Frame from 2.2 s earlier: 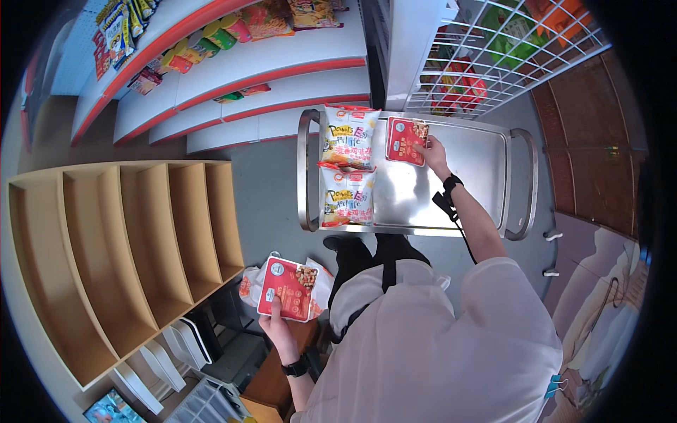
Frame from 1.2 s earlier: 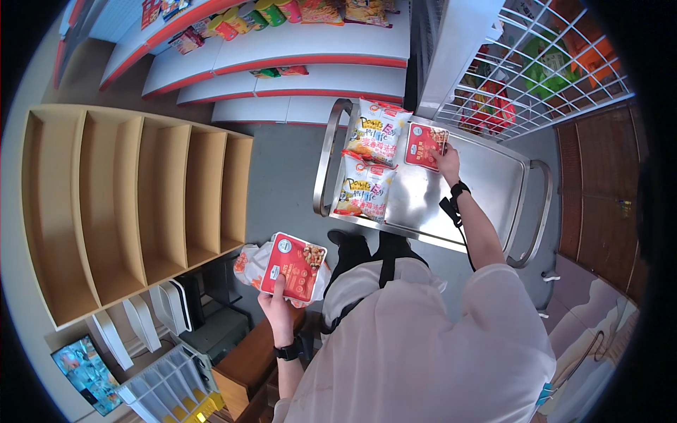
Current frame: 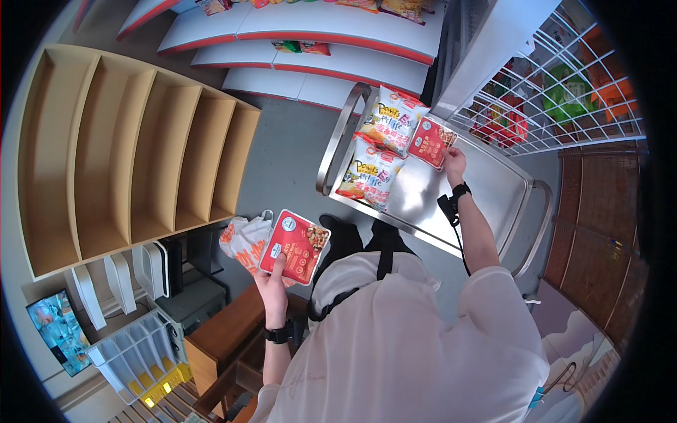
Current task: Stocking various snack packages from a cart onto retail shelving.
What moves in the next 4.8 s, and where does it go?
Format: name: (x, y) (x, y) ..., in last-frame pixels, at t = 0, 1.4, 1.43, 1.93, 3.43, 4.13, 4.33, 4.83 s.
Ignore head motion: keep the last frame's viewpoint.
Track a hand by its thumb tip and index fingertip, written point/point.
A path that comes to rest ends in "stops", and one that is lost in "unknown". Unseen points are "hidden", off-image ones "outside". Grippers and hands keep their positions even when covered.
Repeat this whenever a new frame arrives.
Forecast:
red mixed-nut box: (295, 246) (445, 150) (443, 148) (432, 142) (422, 134) stops
left hand: (280, 255)/(282, 252) (322, 223)/(326, 216) (317, 226)/(321, 218) (298, 235)/(302, 229) (224, 176)/(226, 172) (151, 20)/(149, 12) outside outside
right hand: (443, 149)/(447, 150) (448, 154)/(452, 152) (446, 151)/(452, 149) (434, 147)/(445, 146) (315, 86)/(321, 80) outside outside outside

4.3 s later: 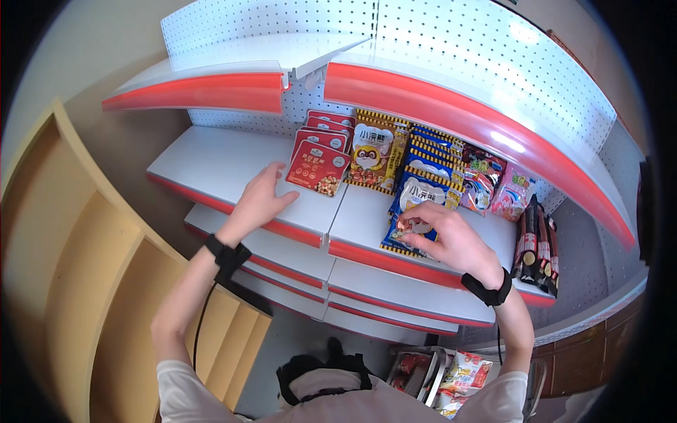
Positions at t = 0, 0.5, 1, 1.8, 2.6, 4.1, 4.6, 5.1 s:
red mixed-nut box: (317, 168) (325, 169) (241, 185) (214, 298) (229, 308) outside outside outside
red mixed-nut box: (320, 140) (320, 140) (320, 140) (305, 163) (309, 157) (382, 417) outside outside
left hand: (297, 194)/(284, 167) (317, 179)/(306, 143) (231, 191)/(234, 188) (204, 306)/(206, 301) (223, 316)/(223, 307) outside/(358, 422) outside outside
right hand: (410, 240)/(411, 222) (410, 203)/(413, 184) (326, 166)/(328, 146) (307, 176)/(326, 137) (316, 168)/(321, 137) (384, 417)/(387, 404) outside outside

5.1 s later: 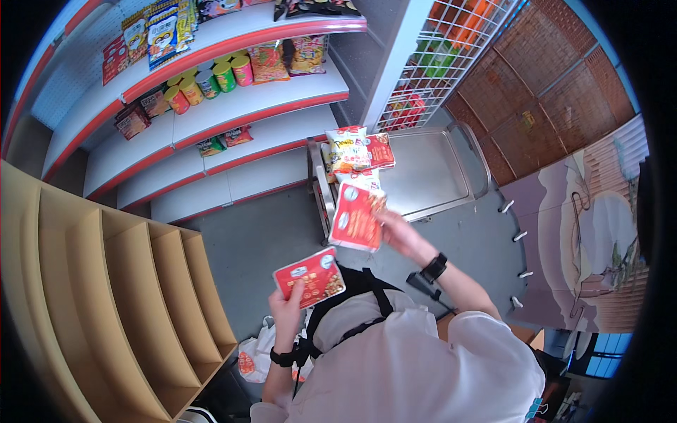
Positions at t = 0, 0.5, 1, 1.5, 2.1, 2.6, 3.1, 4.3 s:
red mixed-nut box: (309, 278) (305, 276) (348, 267) (352, 256) (381, 207) (391, 165) (373, 155) (372, 156)
red mixed-nut box: (358, 217) (406, 153) (380, 153) (377, 153) (391, 137) (391, 137) hidden hidden
left hand: (300, 283)/(301, 280) (289, 283)/(285, 278) (340, 281)/(330, 280) (348, 270)/(337, 269) (378, 220)/(370, 215) (390, 213)/(379, 203) (360, 264)/(353, 260) (361, 270)/(356, 267)
right hand: (377, 211)/(367, 210) (407, 151)/(408, 152) (378, 152)/(384, 146) (376, 153)/(384, 149) (401, 169)/(395, 170) (403, 162)/(399, 163) (381, 154)/(386, 154) (381, 153)/(386, 151)

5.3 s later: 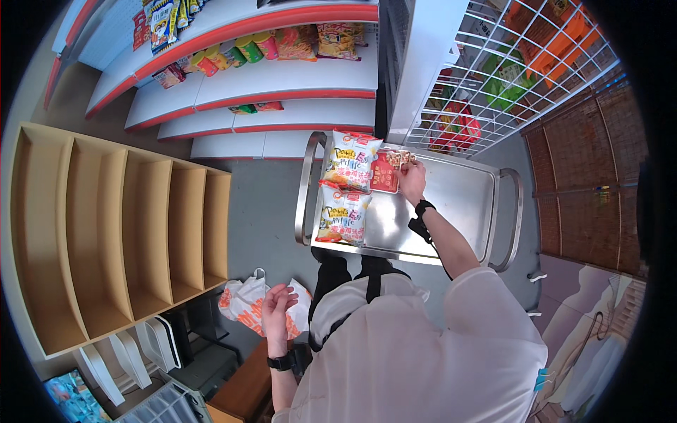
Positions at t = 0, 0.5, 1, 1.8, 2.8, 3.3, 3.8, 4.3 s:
right hand: (396, 172)/(403, 168) (407, 164)/(410, 165) (406, 161)/(411, 163) (410, 165)/(411, 168) (407, 167)/(407, 170) (412, 169)/(414, 173) (416, 170)/(419, 173) (399, 174)/(415, 171)

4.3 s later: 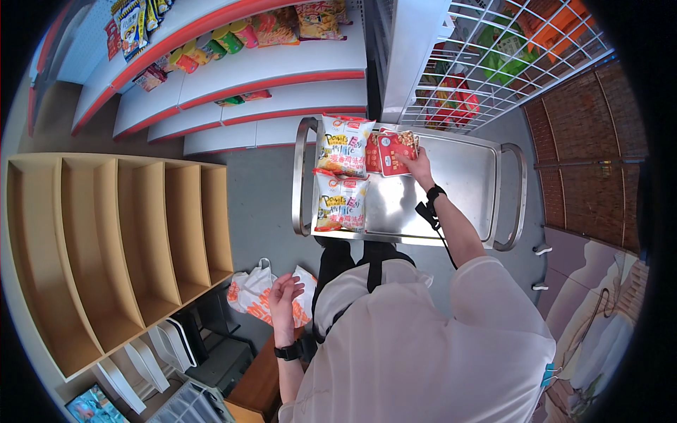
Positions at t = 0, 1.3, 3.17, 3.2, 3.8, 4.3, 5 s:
red mixed-nut box: (372, 152) (372, 152) (375, 155) (379, 156) (376, 206) (316, 248) (294, 267)
red mixed-nut box: (398, 152) (430, 177) stops
left hand: (289, 282)/(291, 275) (292, 275)/(295, 270) (296, 271)/(298, 264) (297, 269)/(298, 262) (365, 220)/(357, 204) (319, 258)/(311, 247) (293, 270)/(290, 262)
right hand: (397, 154)/(413, 150) (418, 168)/(431, 159) (383, 155)/(384, 153) (385, 155)/(386, 153) (390, 210)/(394, 205) (388, 153)/(406, 148) (395, 157)/(401, 150)

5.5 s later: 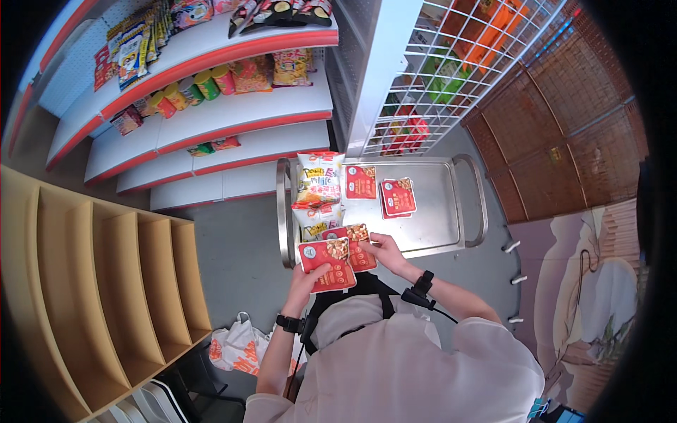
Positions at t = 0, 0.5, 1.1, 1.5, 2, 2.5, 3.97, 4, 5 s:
red mixed-nut box: (327, 264) (292, 284) (265, 297) (266, 290) (285, 288) (290, 284) (295, 279) (296, 278) (370, 182)
red mixed-nut box: (399, 196) (399, 196) (399, 196) (398, 198) (395, 200) (395, 202) (358, 181) (359, 181) (349, 179)
left hand: (328, 266)/(326, 257) (291, 283)/(285, 275) (265, 296)/(237, 280) (264, 290)/(236, 277) (282, 286)/(263, 277) (287, 282)/(269, 275) (295, 280)/(273, 273) (296, 277)/(274, 270) (300, 254)/(289, 242)
right hand: (361, 245)/(356, 243) (342, 237)/(355, 226) (333, 228)/(347, 227) (400, 192)/(420, 195) (396, 195)/(412, 201) (394, 198)/(400, 199) (358, 179)/(375, 174) (359, 178)/(377, 174) (371, 186)/(376, 181)

